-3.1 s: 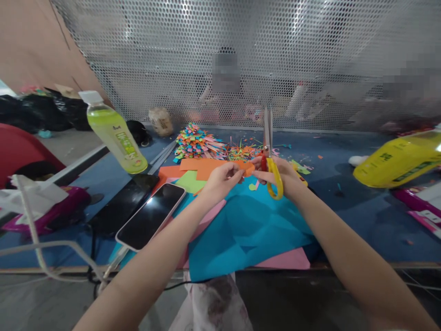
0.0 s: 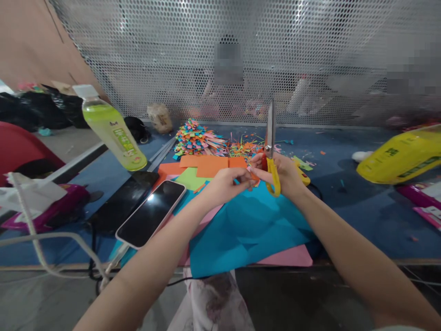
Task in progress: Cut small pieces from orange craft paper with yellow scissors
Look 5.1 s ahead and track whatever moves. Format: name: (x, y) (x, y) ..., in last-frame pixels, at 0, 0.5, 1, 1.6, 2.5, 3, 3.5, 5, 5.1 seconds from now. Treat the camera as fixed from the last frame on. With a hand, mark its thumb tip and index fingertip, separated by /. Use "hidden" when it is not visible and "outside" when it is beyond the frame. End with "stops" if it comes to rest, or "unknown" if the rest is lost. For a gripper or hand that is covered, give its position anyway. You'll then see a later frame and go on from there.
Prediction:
yellow-handled scissors: (269, 154) (275, 151) (257, 169) (255, 174) stops
small orange paper piece: (251, 175) (247, 167) (232, 147) (226, 144) (224, 143) (222, 142) stops
left hand: (256, 182)/(251, 188) (251, 171)/(245, 177) (237, 148)/(231, 155) (231, 146)/(226, 154) (229, 145)/(224, 153) (229, 143)/(225, 149) (228, 143)/(221, 153) (226, 144)/(226, 150) (225, 143)/(221, 153)
right hand: (248, 171)/(252, 164) (249, 169)/(255, 162) (244, 184)/(245, 178) (242, 185)/(242, 186) (241, 187)/(247, 187) (242, 188)/(250, 189) stops

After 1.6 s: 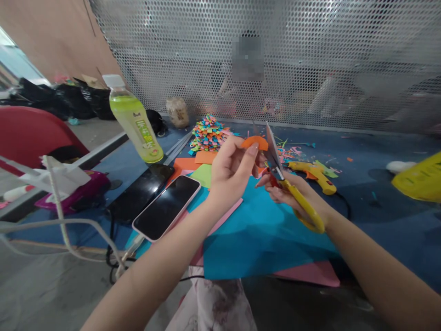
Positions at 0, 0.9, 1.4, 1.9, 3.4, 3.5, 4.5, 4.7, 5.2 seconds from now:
left hand: (263, 144)/(254, 153) (260, 143)/(251, 152) (260, 142)/(252, 148) (258, 141)/(247, 152) (255, 142)/(252, 149) (254, 141)/(247, 152) (257, 143)/(249, 148) (260, 144)/(253, 147) (261, 145)/(256, 147)
right hand: (266, 188)/(264, 189) (265, 191)/(270, 191) (265, 192)/(273, 193) (264, 191)/(277, 193) (266, 188)/(276, 192) (265, 188)/(274, 192) (265, 187)/(269, 193) (266, 187)/(271, 193) (269, 186)/(275, 190)

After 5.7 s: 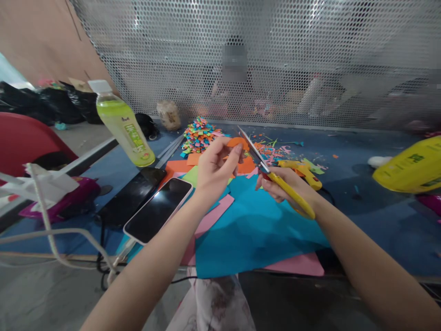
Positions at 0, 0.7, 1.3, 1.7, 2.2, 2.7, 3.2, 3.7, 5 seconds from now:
left hand: (244, 146)/(242, 149) (242, 143)/(235, 151) (234, 139)/(232, 147) (237, 141)/(233, 148) (246, 145)/(241, 152) (242, 143)/(234, 151) (238, 141)/(233, 145) (244, 144)/(239, 148) (238, 142)/(236, 145)

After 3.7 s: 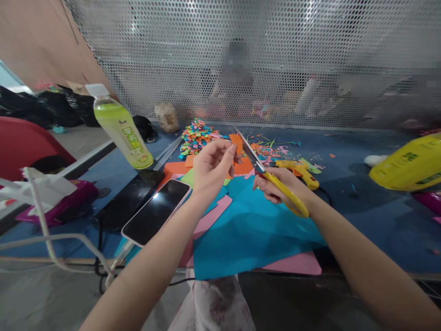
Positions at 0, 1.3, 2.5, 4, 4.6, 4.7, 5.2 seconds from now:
left hand: (239, 145)/(235, 149) (234, 143)/(232, 146) (238, 144)/(233, 149) (242, 149)/(235, 149) (240, 148)/(235, 149) (237, 146)/(233, 147) (226, 140)/(222, 140)

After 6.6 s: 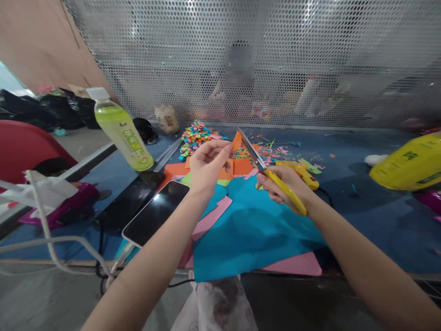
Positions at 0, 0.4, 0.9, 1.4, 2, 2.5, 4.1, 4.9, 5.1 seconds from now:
yellow-handled scissors: (265, 168) (264, 170) (265, 169) (265, 168) (266, 169) (265, 169) (278, 157) (283, 151) (278, 155)
small orange paper piece: (237, 141) (231, 141) (236, 142) (241, 143) (235, 142) (230, 141) (258, 168) stops
left hand: (235, 146)/(229, 146) (225, 140)/(220, 140) (230, 143)/(225, 143) (242, 152)/(236, 151) (228, 143)/(223, 143) (222, 141)/(218, 140) (255, 171)/(249, 171) (257, 166)/(251, 173) (255, 170)/(251, 170)
right hand: (252, 179)/(262, 187) (251, 180)/(264, 189) (252, 180)/(261, 187) (252, 178)/(262, 188) (253, 179)/(263, 188) (253, 179)/(264, 189) (254, 174)/(255, 165) (260, 168)/(260, 162) (255, 171)/(257, 165)

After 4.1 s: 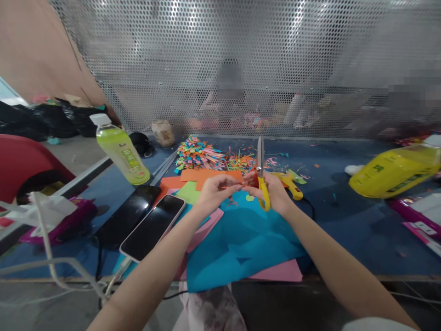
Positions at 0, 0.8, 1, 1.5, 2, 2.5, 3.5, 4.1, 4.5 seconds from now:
yellow-handled scissors: (261, 175) (266, 169) (262, 172) (262, 170) (259, 174) (248, 185) stops
small orange paper piece: (245, 184) (243, 185) (242, 183) (241, 185) (238, 184) (220, 166) (224, 171) (226, 171) (222, 168)
left hand: (241, 187)/(238, 186) (243, 183)/(239, 187) (242, 186)/(239, 185) (241, 186)/(236, 182) (240, 182)/(236, 186) (221, 169)/(214, 166) (227, 172)/(221, 169) (230, 173)/(223, 171) (223, 168)/(220, 169)
right hand: (240, 190)/(243, 180) (246, 184)/(247, 177) (242, 186)/(244, 180) (244, 186)/(246, 180) (240, 187)/(244, 181) (237, 195)/(241, 194) (235, 197)/(240, 197) (235, 195)/(242, 196) (234, 197)/(243, 197)

